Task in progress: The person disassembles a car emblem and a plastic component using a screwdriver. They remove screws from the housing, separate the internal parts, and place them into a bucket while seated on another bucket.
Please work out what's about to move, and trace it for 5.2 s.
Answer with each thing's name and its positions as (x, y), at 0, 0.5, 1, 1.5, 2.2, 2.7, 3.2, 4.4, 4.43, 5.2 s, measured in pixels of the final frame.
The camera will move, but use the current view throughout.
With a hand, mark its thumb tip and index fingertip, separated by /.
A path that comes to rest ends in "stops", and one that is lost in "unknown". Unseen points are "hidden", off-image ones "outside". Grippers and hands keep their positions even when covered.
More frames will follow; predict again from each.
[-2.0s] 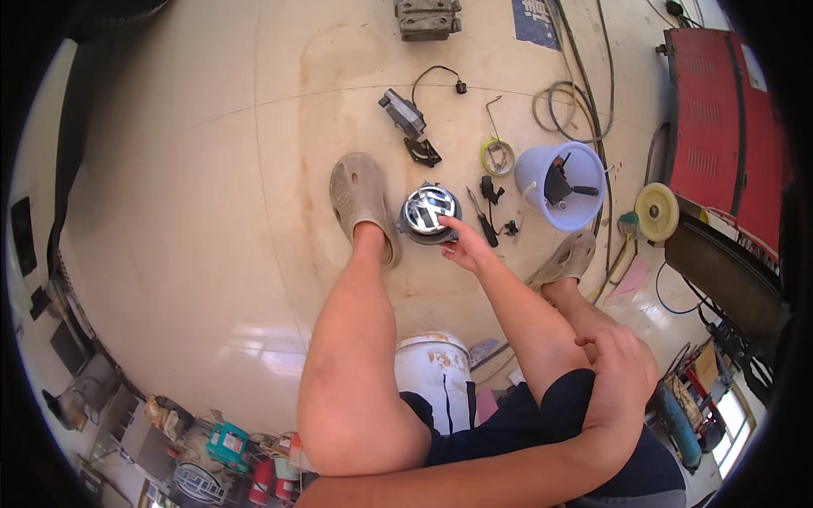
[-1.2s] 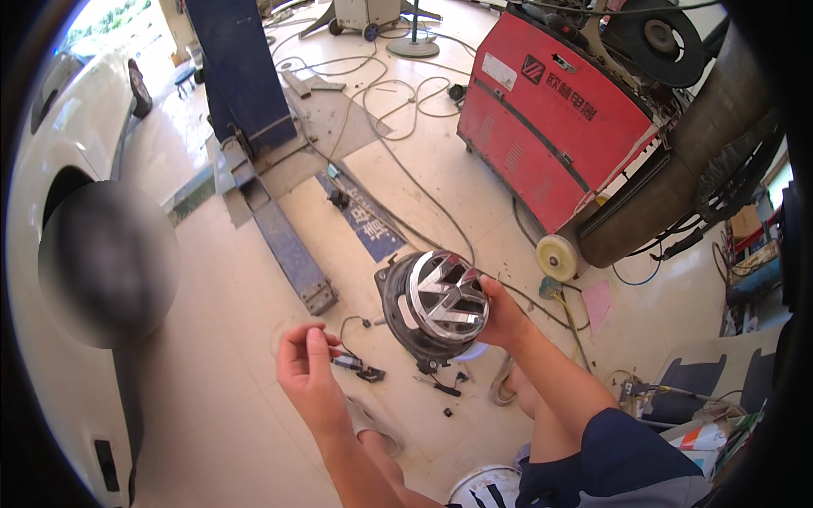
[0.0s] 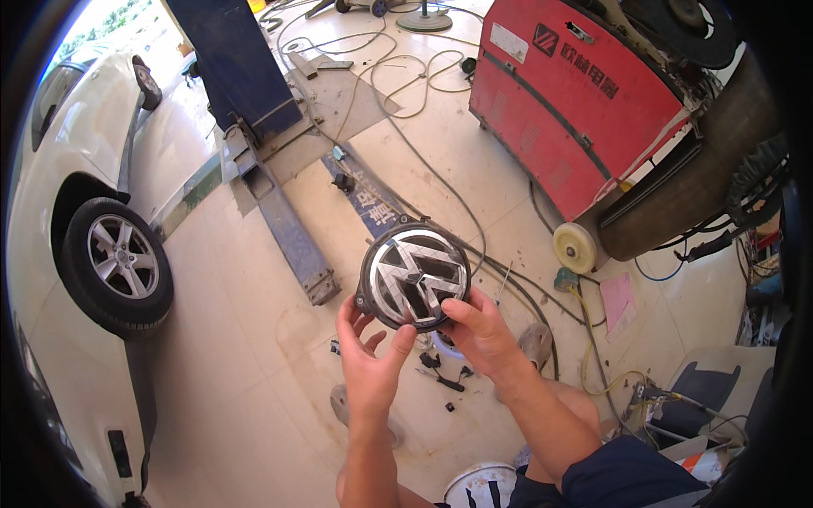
chrome VW emblem with black housing: (415, 276) (409, 292) (399, 299) (404, 323) (409, 317) (403, 289) (368, 307) (406, 316) (409, 313) (420, 304)
left hand: (413, 326)/(357, 297) (414, 330)/(356, 286) (399, 330)/(343, 318) (391, 340)/(358, 352) (403, 344)/(359, 330) (411, 338)/(355, 294) (353, 336)/(356, 300) (300, 327)/(335, 308) (302, 327)/(335, 310) (339, 335)/(363, 338)
right hand: (447, 301)/(434, 280) (429, 330)/(444, 282) (420, 355)/(441, 283) (432, 359)/(450, 283) (447, 360)/(451, 277) (428, 344)/(439, 283) (419, 358)/(403, 312) (475, 282)/(453, 288) (477, 280)/(456, 286) (490, 271)/(462, 275)

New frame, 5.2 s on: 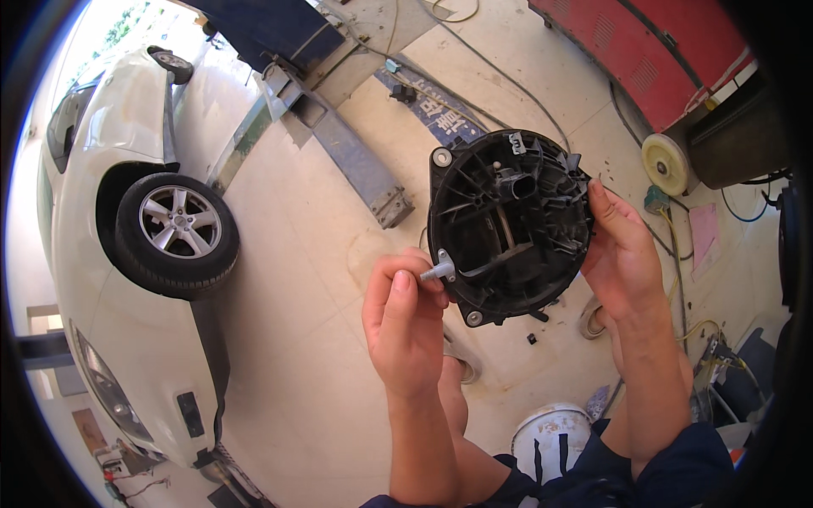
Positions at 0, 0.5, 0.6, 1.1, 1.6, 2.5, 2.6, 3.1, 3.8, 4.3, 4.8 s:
chrome VW emblem with black housing: (508, 226) (517, 238) (524, 237) (525, 235) (509, 214) (512, 205) (511, 205) (505, 210) (474, 242) (471, 255) (468, 251)
left hand: (395, 277)/(428, 279) (521, 307)/(495, 296) (541, 312)/(522, 300) (553, 313)/(543, 290) (439, 275)/(417, 256) (423, 258)/(418, 241) (425, 257)/(420, 239) (421, 254)/(421, 235) (377, 277)/(366, 260) (377, 291)/(371, 272) (368, 279)/(363, 249)
right hand: (598, 180)/(560, 185) (567, 206)/(529, 206) (559, 218)/(526, 213) (557, 216)/(527, 219) (606, 161)/(549, 156) (607, 190)/(568, 168) (610, 194)/(570, 162) (584, 262)/(576, 169) (558, 241)/(543, 171) (561, 242)/(526, 181) (553, 246)/(517, 208)

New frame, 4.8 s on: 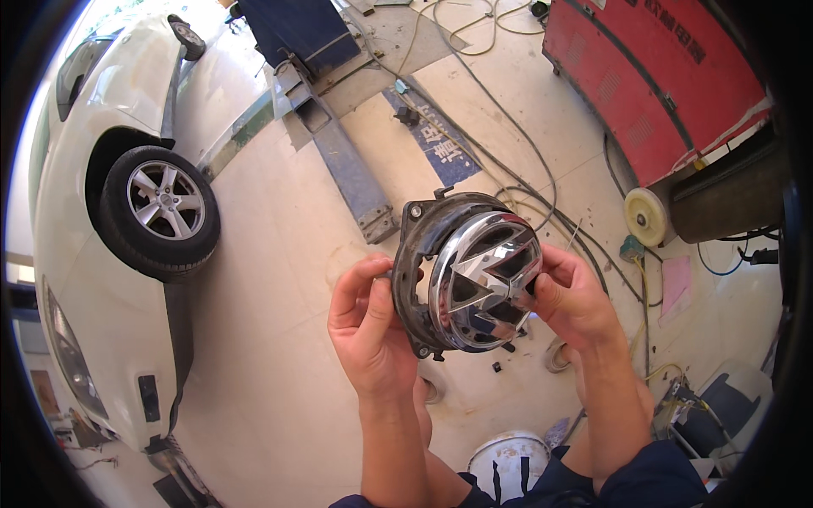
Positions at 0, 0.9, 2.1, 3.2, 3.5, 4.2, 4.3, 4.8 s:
chrome VW emblem with black housing: (466, 273) (486, 263) (485, 248) (521, 275) (516, 274) (501, 270) (501, 270) (513, 229)
left hand: (374, 286)/(373, 258) (416, 283)/(399, 270) (423, 285)/(402, 241) (485, 401)/(444, 238) (488, 363)/(443, 231) (479, 344)/(407, 219) (479, 339)/(406, 217) (454, 235)/(412, 131)
right hand: (540, 277)/(510, 241) (554, 257)/(514, 238) (556, 256)/(519, 229) (548, 269)/(485, 255) (547, 264)/(491, 256) (539, 258)/(484, 254) (541, 257)/(489, 255) (557, 245)/(497, 225)

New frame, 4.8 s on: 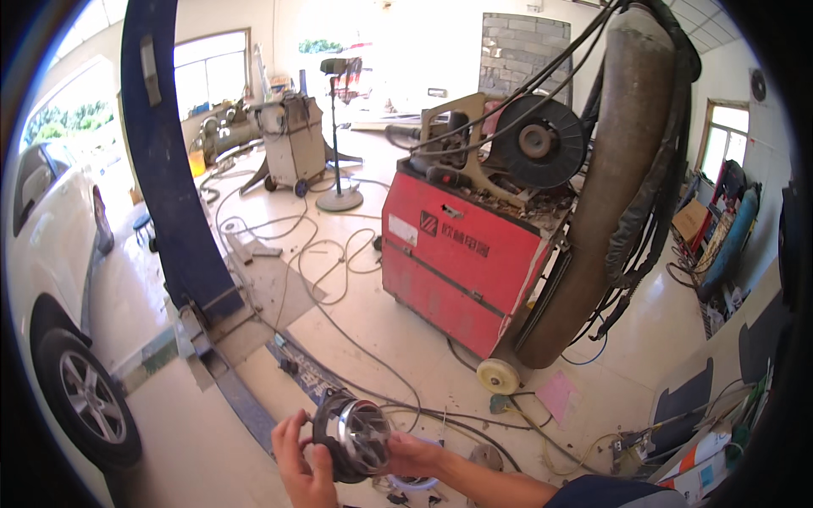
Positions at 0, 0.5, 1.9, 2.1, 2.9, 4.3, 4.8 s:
chrome VW emblem with black housing: (352, 436) outside outside outside outside (395, 460) (383, 467)
left hand: (319, 441)/(297, 409) outside unknown
right hand: (386, 436)/(354, 436) outside outside outside (557, 44)/(500, 36) (382, 423)/(378, 439) (375, 445)/(362, 452)

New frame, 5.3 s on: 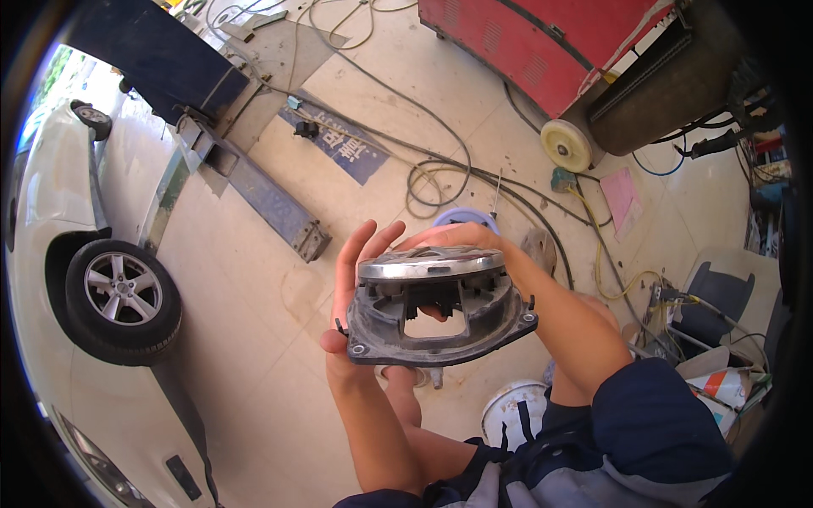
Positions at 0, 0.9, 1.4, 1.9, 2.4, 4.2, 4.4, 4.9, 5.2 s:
chrome VW emblem with black housing: (436, 305) (373, 220) (380, 203) (371, 199) (377, 206) (426, 255) (426, 249) stops
left hand: (323, 350)/(370, 219) (301, 269)/(322, 260) (325, 277)/(330, 262) (333, 271)/(325, 255) (377, 275)/(366, 268) (358, 326)/(355, 316) (357, 305)/(356, 303) (367, 323)/(360, 307) (369, 328)/(362, 310)
right hand: (419, 239)/(384, 260) (424, 184)/(410, 190) (446, 175)/(424, 164) (424, 215)/(425, 153) (426, 214)/(425, 149) (442, 191)/(434, 213) (439, 181)/(439, 208) (445, 189)/(438, 214) (445, 194)/(431, 209)

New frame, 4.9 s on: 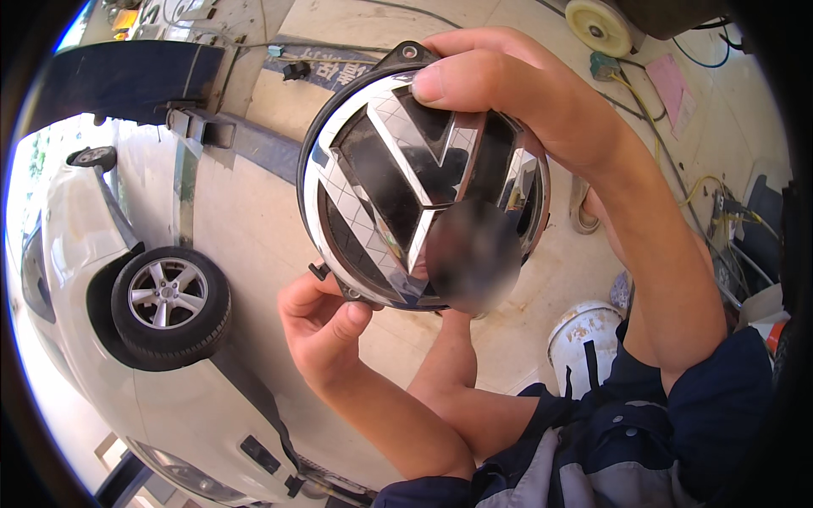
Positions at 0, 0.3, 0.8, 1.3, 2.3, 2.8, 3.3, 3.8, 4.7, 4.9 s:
chrome VW emblem with black housing: (423, 184) (420, 181) (416, 167) (416, 161) (346, 184) (334, 145) (357, 167) (354, 168) (336, 196) (335, 201)
left hand: (361, 311)/(351, 286) (364, 318)/(354, 292) (366, 267)/(361, 246) (363, 255)/(357, 247) (287, 251)/(278, 230) (297, 241)/(270, 214) (327, 230)/(305, 198) (325, 245)/(292, 200) (280, 295)/(295, 208) (281, 300)/(290, 214)
right hand: (411, 79)/(426, 127) (408, 88)/(407, 121) (432, 146)/(401, 98) (434, 126)/(401, 88) (428, 191)/(351, 91) (405, 105)/(392, 67) (433, 82)/(402, 84) (430, 72)/(401, 102) (446, 122)/(382, 131) (447, 124)/(383, 126)

